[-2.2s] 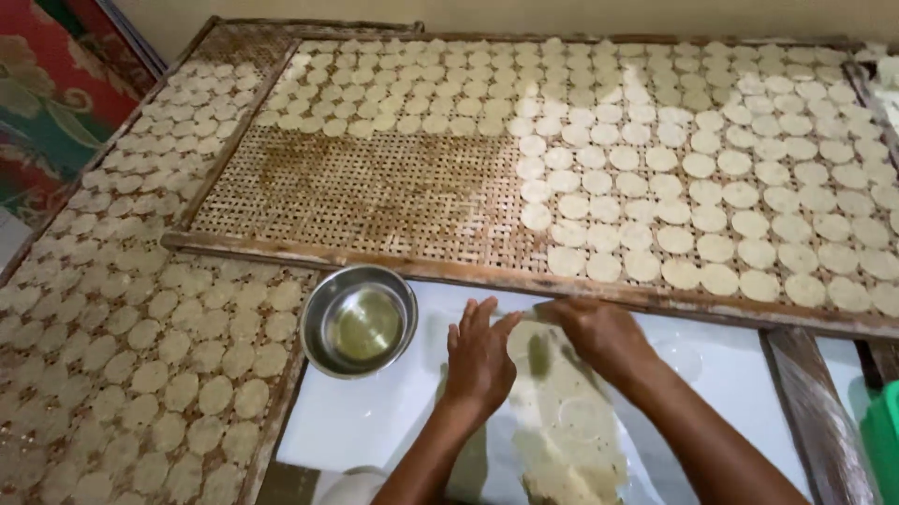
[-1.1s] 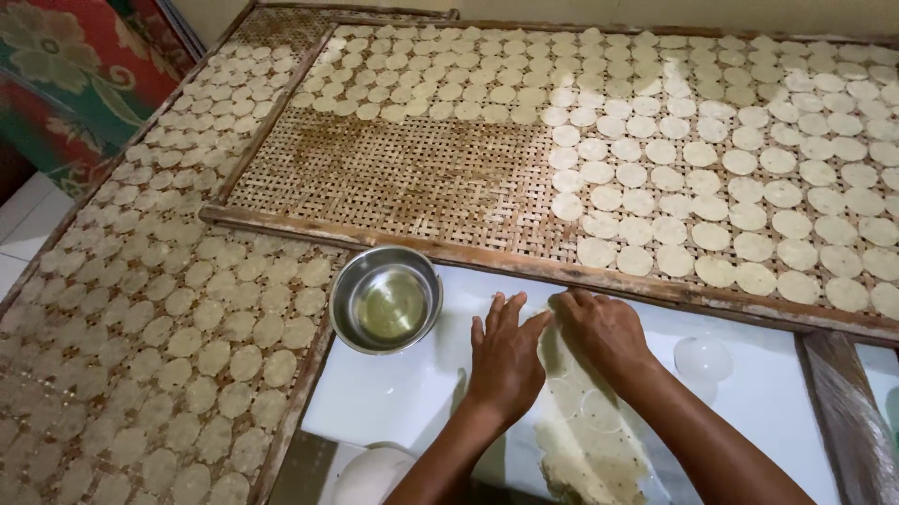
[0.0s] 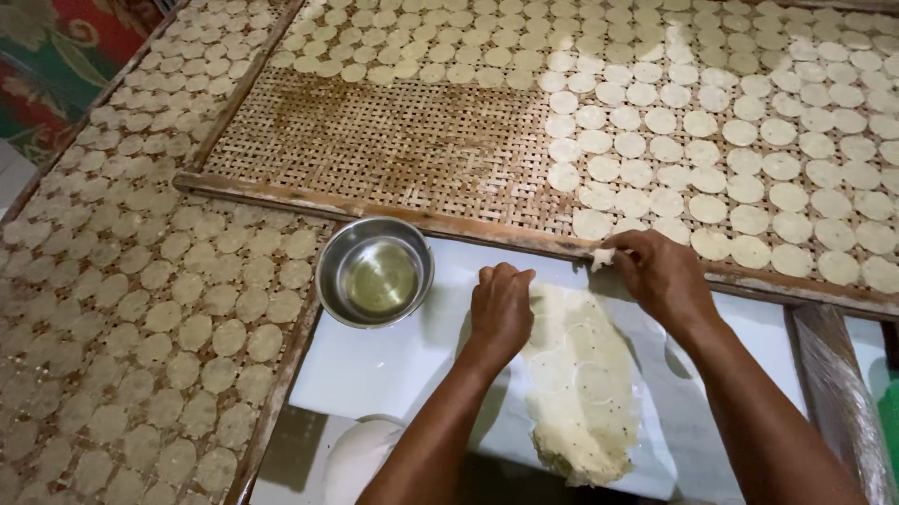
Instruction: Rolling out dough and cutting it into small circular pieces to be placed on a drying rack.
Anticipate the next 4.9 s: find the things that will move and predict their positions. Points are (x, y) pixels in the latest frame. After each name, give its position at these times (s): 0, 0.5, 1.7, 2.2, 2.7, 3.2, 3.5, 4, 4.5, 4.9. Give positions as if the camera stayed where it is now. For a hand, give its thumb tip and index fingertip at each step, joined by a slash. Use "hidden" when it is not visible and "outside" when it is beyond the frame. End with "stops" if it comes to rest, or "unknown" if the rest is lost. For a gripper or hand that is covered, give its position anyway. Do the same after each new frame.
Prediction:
small dough scrap: (601, 258) (666, 286) (647, 297) (643, 291) (645, 287) (645, 288) (644, 289) (655, 294) (585, 293) (615, 288)
left hand: (519, 295)/(532, 276) (519, 307)/(522, 297) (519, 308)/(525, 288) (531, 297)/(534, 296) (519, 322)/(518, 306) (530, 316)/(529, 311) (531, 308)/(532, 298) (514, 309)/(519, 304) (578, 303)/(569, 272) (585, 299)/(576, 251)
right hand: (615, 254)/(607, 243) (680, 293)/(675, 274) (661, 303)/(650, 285) (654, 300)/(655, 284) (658, 296)/(658, 279) (659, 297)/(658, 279) (658, 297)/(656, 278) (666, 298)/(656, 283) (599, 306)/(602, 282) (622, 298)/(614, 280)

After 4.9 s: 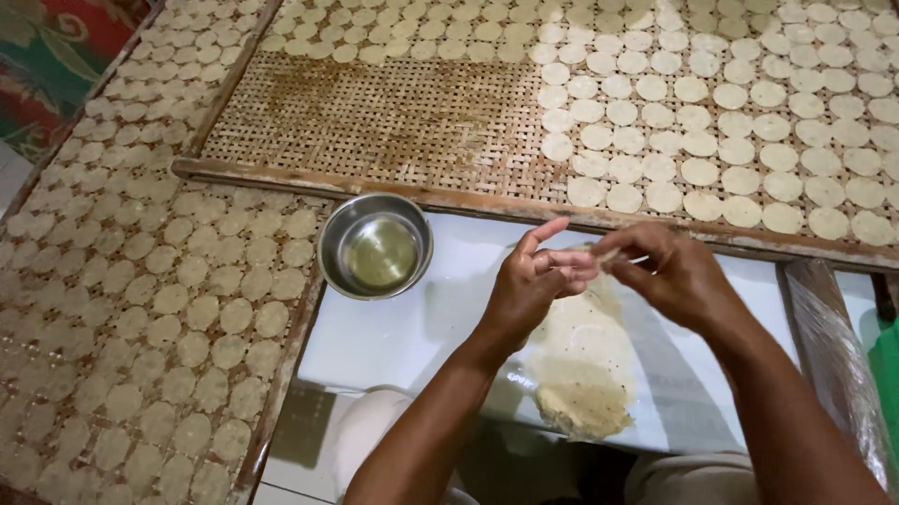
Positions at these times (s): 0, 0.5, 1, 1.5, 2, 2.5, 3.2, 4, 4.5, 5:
small dough scrap: (604, 258) (615, 243) (675, 343) stops
left hand: (574, 267)/(565, 224) (539, 262)/(554, 226) (502, 235)/(510, 206) (602, 281)/(583, 281) (546, 256)/(549, 222) (492, 230)/(510, 204) (532, 238)/(543, 204) (536, 239)/(545, 201) (543, 242)/(550, 202) (547, 241)/(552, 203)
right hand: (611, 266)/(603, 249) (634, 239)/(627, 227) (730, 307)/(707, 299) (524, 229)/(505, 218) (383, 256)/(376, 256) (592, 202)/(588, 191) (630, 262)/(604, 242) (654, 300)/(665, 293) (637, 283)/(631, 273) (626, 299)/(638, 297)

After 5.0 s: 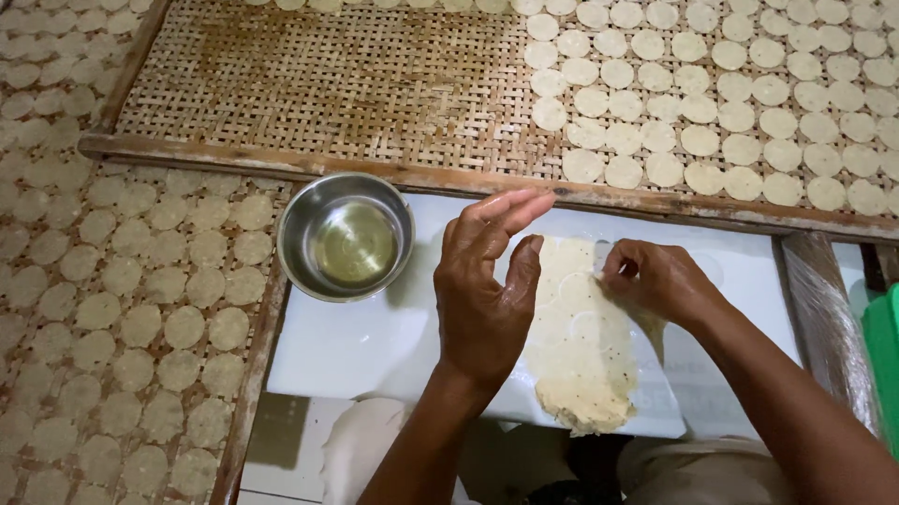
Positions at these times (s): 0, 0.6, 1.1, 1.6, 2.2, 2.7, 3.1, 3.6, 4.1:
right hand: (603, 283)/(615, 280) (648, 286)/(640, 280) (611, 299)/(605, 268) (654, 330)/(647, 325) (674, 313)/(664, 311) (646, 288)/(629, 282) (578, 272)/(550, 261) (556, 272)/(552, 264) (586, 276)/(590, 266)

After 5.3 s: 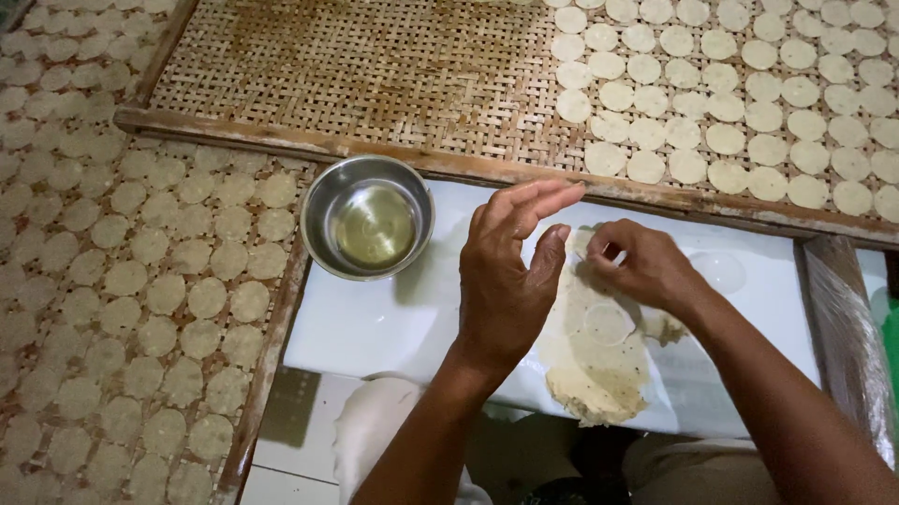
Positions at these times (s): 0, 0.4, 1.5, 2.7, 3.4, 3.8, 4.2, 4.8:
flattened dough sheet: (593, 337) (593, 337) (593, 337) (593, 337) (593, 337) (593, 337) (593, 337) (576, 384)
left hand: (563, 232)/(575, 189) (555, 234)/(570, 195) (540, 306)/(538, 302) (549, 318)/(576, 303) (549, 298)/(564, 280) stops
right hand: (591, 261)/(597, 258) (641, 263)/(640, 251) (710, 312)/(692, 291) (625, 317)/(604, 292) (590, 312)/(573, 302) (590, 313)/(590, 305) (609, 319)/(617, 310) (598, 378)/(599, 373)

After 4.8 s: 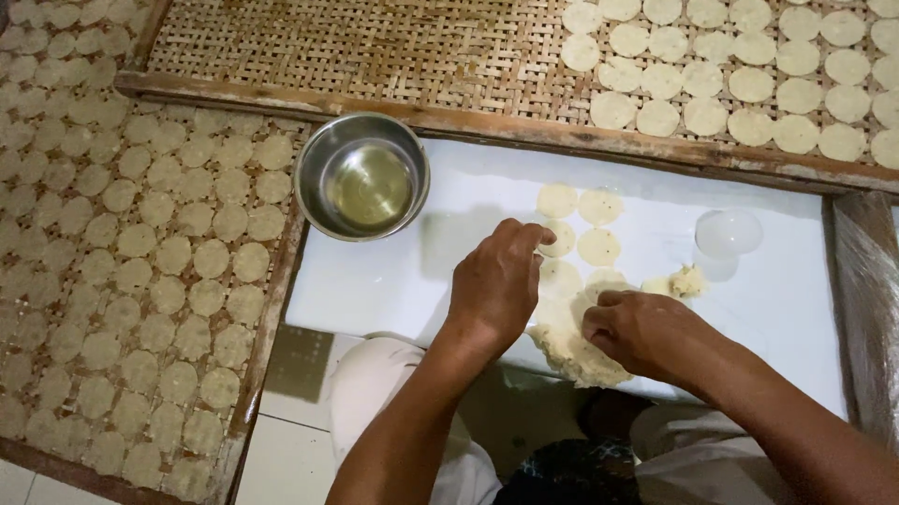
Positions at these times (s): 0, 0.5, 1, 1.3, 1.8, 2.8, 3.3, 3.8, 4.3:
flattened dough sheet: (570, 344) (559, 332) (563, 333) (592, 318) (611, 324) (674, 309) (692, 321) (674, 317) (674, 317)
left hand: (534, 262)/(546, 240) (538, 263)/(548, 240) (540, 261)/(547, 231) (539, 263)/(550, 235) (543, 262)/(549, 237) (549, 265)/(554, 239) (523, 245)/(520, 232) (520, 196)/(520, 202) (499, 194)/(490, 196)
right hand: (592, 338)/(595, 333) (554, 347)/(562, 329) (571, 344)/(560, 317) (564, 367)/(546, 330) (621, 369)/(606, 341) (697, 290)/(688, 276) (721, 286)/(725, 273) (730, 280)/(728, 270) (623, 226)/(614, 210)

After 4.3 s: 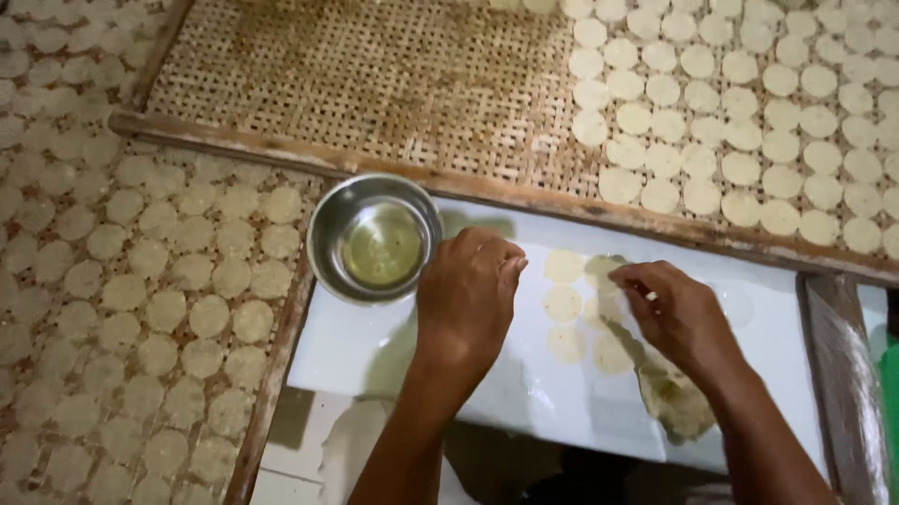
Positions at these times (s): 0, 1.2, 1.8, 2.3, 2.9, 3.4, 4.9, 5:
round dough disc: (563, 265) hidden (604, 183) (561, 148) (566, 157) (559, 156) (582, 162) (582, 162)
left hand: (521, 264)/(512, 264) (498, 271)/(511, 254) (498, 273)/(509, 247) (498, 273)/(506, 245) (508, 270)/(515, 245) (506, 272)/(515, 240) (533, 279)/(530, 257) (532, 279)/(531, 257)
right hand: (626, 294)/(617, 276) (564, 270)/(557, 255) (617, 178)/(614, 173) (579, 149)/(574, 149) (588, 183)/(583, 168) (583, 173)/(587, 164) (602, 264)/(590, 240) (607, 267)/(589, 245)

